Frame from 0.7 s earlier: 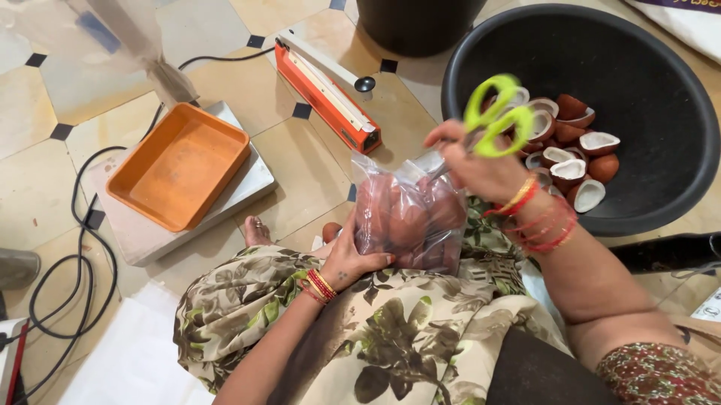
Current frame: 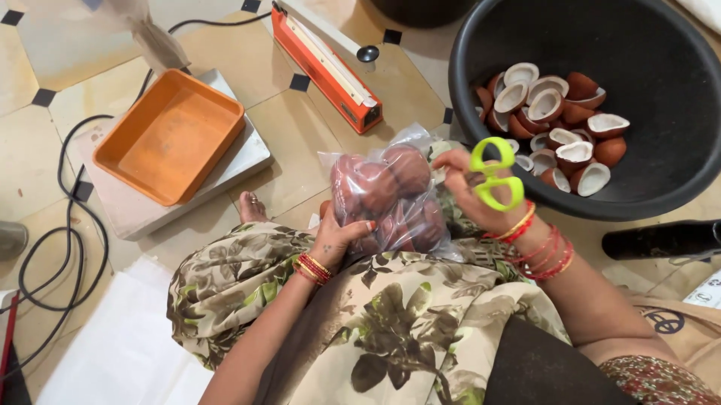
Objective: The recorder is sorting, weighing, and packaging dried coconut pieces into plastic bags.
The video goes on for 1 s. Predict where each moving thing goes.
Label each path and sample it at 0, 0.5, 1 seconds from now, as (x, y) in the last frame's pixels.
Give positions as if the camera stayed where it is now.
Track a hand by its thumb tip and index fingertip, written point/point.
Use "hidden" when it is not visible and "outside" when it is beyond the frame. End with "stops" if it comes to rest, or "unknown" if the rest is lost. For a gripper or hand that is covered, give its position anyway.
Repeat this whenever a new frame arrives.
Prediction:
lime green scissors: (487, 175) (395, 205) (448, 165)
clear plastic bag of dried coconut: (386, 197) (378, 190) (366, 200)
left hand: (370, 225)/(360, 193) (373, 236)/(360, 191) (349, 224)/(335, 198)
right hand: (451, 174)/(436, 167) (369, 205)/(359, 198) (391, 177)/(374, 175)

